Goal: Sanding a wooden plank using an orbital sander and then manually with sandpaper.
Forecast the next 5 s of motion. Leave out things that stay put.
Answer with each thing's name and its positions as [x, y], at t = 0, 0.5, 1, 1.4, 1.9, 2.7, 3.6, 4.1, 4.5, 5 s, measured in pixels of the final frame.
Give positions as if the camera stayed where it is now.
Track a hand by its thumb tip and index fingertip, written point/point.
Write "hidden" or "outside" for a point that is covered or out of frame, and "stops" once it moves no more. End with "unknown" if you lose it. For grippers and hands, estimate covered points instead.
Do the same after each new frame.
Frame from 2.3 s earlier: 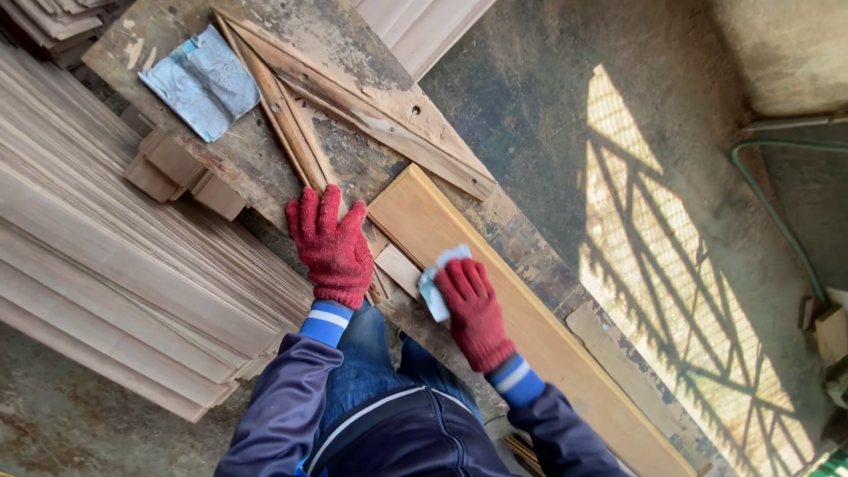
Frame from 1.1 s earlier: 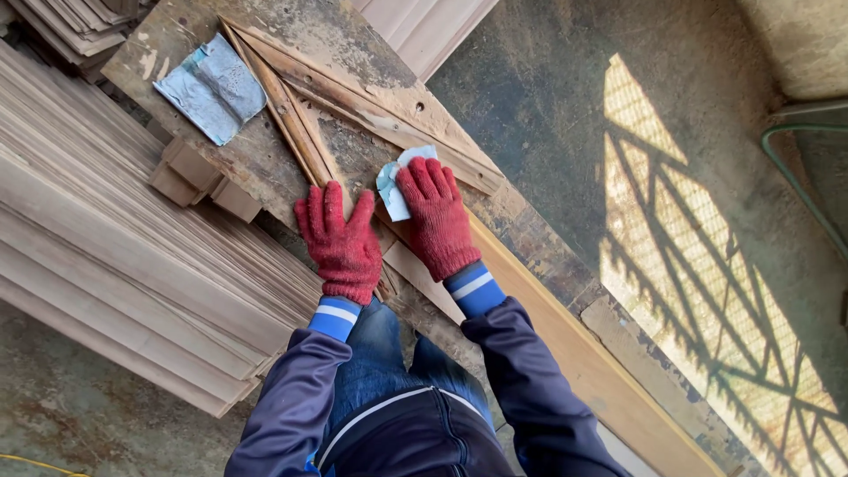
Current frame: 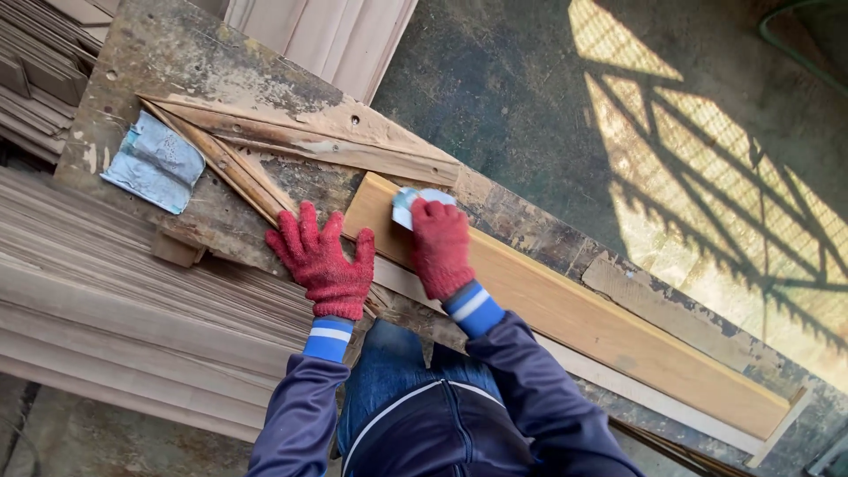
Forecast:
folded pale blue sandpaper: [416, 205] [390, 197] [375, 195] [416, 219] [492, 254] [510, 256] [672, 326] [711, 352] [709, 348] [722, 348]
left hand: [365, 231]/[337, 211] [362, 230]/[332, 213] [359, 229]/[331, 212] [358, 231]/[330, 214] [352, 229]/[326, 212] [349, 234]/[328, 225] [574, 333]/[555, 290] [571, 342]/[549, 300] [572, 344]/[547, 301] [561, 337]/[562, 299]
right hand: [419, 231]/[420, 208] [405, 213]/[404, 201] [393, 206]/[387, 189] [429, 231]/[426, 217] [502, 267]/[497, 249] [512, 263]/[514, 259] [678, 338]/[675, 330] [713, 365]/[710, 352] [708, 363]/[709, 347] [722, 364]/[730, 346]

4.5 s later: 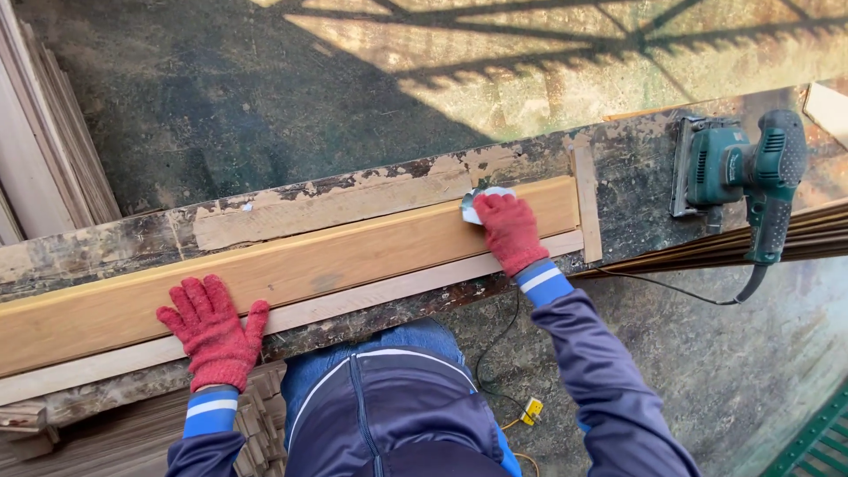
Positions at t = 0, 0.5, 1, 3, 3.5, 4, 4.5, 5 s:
long tan wooden plank: [292, 269] [292, 269] [292, 269] [311, 287] [322, 269] [295, 282] stops
folded pale blue sandpaper: [482, 203] [499, 194] [507, 197] [470, 260] [288, 283] [191, 345] [188, 369] [76, 401]
left hand: [265, 305]/[210, 280] [260, 302]/[203, 272] [254, 306]/[199, 273] outside [63, 349]/[91, 351] [175, 353]/[198, 350] outside [29, 384]/[43, 392]
right hand: [494, 219]/[480, 203] [513, 209]/[503, 186] [514, 211]/[510, 190] [481, 256]/[485, 261] [294, 294]/[280, 281] [176, 345]/[145, 330] [184, 379]/[189, 362] [74, 416]/[87, 398]

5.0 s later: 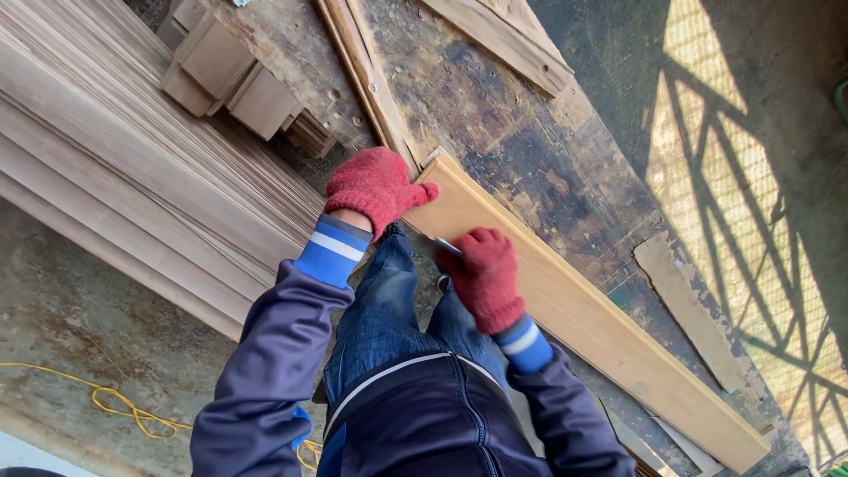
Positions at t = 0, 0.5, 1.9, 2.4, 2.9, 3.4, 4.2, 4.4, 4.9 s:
long tan wooden plank: [583, 311] [573, 316] [562, 314] [538, 295] stops
folded pale blue sandpaper: [444, 248] [426, 251] [398, 220] [546, 338] [561, 350] [559, 347] [624, 379] [611, 375] [660, 414]
left hand: [429, 193]/[393, 185] [425, 193]/[391, 182] [426, 178]/[377, 170] [509, 203]/[510, 150] [560, 237]/[554, 192] [560, 234]/[555, 186] [559, 226]/[566, 182] [556, 228]/[602, 220] [651, 318]/[662, 286]
right hand: [432, 255]/[454, 256] [419, 257]/[434, 256] [417, 233]/[429, 237] [544, 342]/[559, 351] [567, 361]/[577, 359] [572, 359]/[579, 353] [625, 380]/[632, 383] [615, 378]/[623, 382] [663, 424]/[670, 425]

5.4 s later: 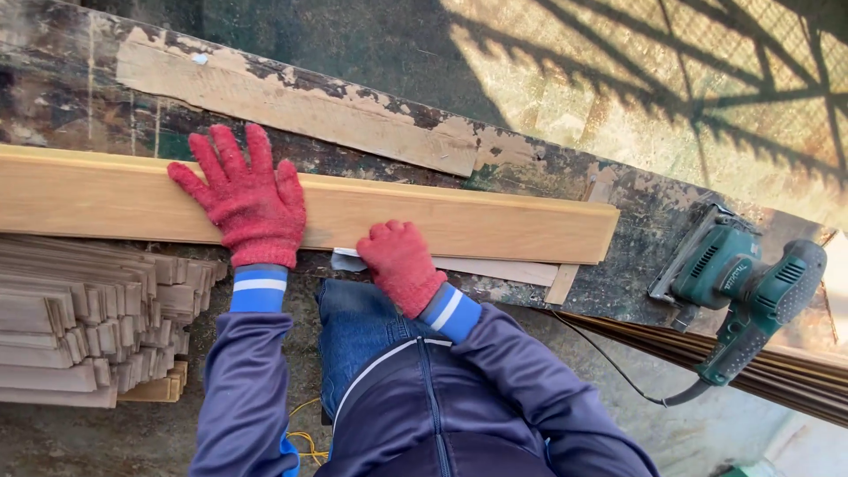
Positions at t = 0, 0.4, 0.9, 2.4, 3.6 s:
folded pale blue sandpaper: [348, 260] [490, 266] [548, 265] [521, 186] [515, 231]
left hand: [290, 167]/[256, 131] [286, 161]/[253, 118] [275, 165]/[246, 127] [212, 146]/[175, 93] [207, 150]/[175, 96]
right hand: [372, 257]/[380, 252] [492, 264]/[505, 265] [563, 260]/[569, 254] [518, 202]/[531, 181] [502, 235]/[515, 224]

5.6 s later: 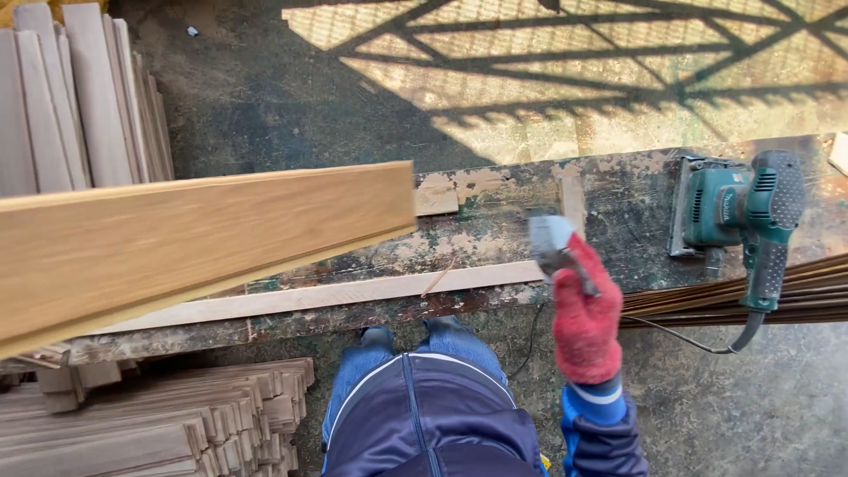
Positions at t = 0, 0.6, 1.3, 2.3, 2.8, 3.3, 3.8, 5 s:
long tan wooden plank: [172, 249] [306, 313] [302, 306] [234, 332] [235, 328] [257, 323] [272, 315] [306, 314]
folded pale blue sandpaper: [554, 246] [502, 285] [385, 317] [193, 362] [97, 380] [92, 386] [156, 369] [367, 325]
left hand: outside [318, 320]/[320, 313] [319, 311]/[377, 324] [91, 363]/[72, 351] [86, 348]/[82, 343] [92, 345]/[87, 345] [89, 348]/[84, 351] [90, 336]/[56, 328]
right hand: [566, 274]/[562, 234] [490, 309]/[488, 281] [397, 337]/[371, 326] [189, 376]/[208, 356] [97, 391]/[112, 373] [93, 390]/[102, 377] [154, 370]/[170, 362] [368, 330]/[385, 321]

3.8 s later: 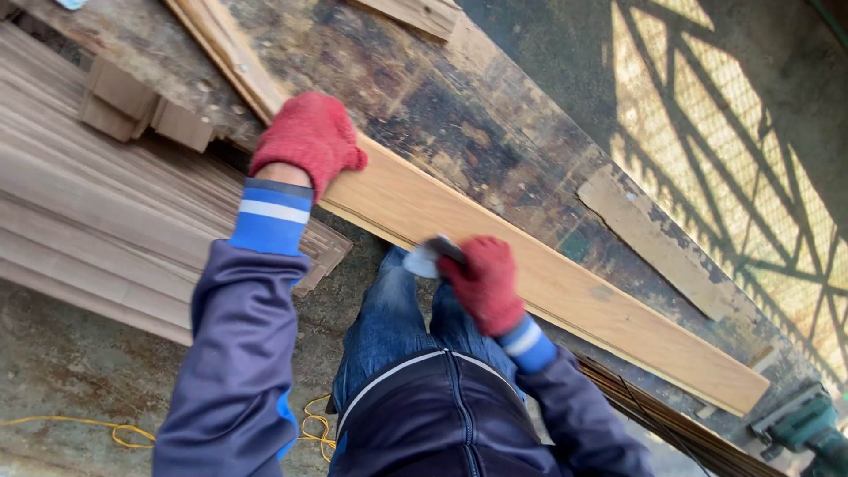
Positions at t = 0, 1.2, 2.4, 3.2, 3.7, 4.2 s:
long tan wooden plank: [530, 272] [510, 266] stops
folded pale blue sandpaper: [431, 257] [584, 338] [619, 353] [663, 366] [733, 383] [658, 357]
left hand: [341, 152]/[325, 145] [351, 138]/[328, 97] [571, 248]/[557, 200] [552, 233]/[548, 193] [547, 227]/[544, 186] [653, 344]/[639, 334]
right hand: [429, 257]/[458, 267] [584, 343]/[603, 348] [627, 352]/[637, 354] [669, 364]/[677, 369] [752, 400]/[750, 398] [670, 388]/[675, 353]

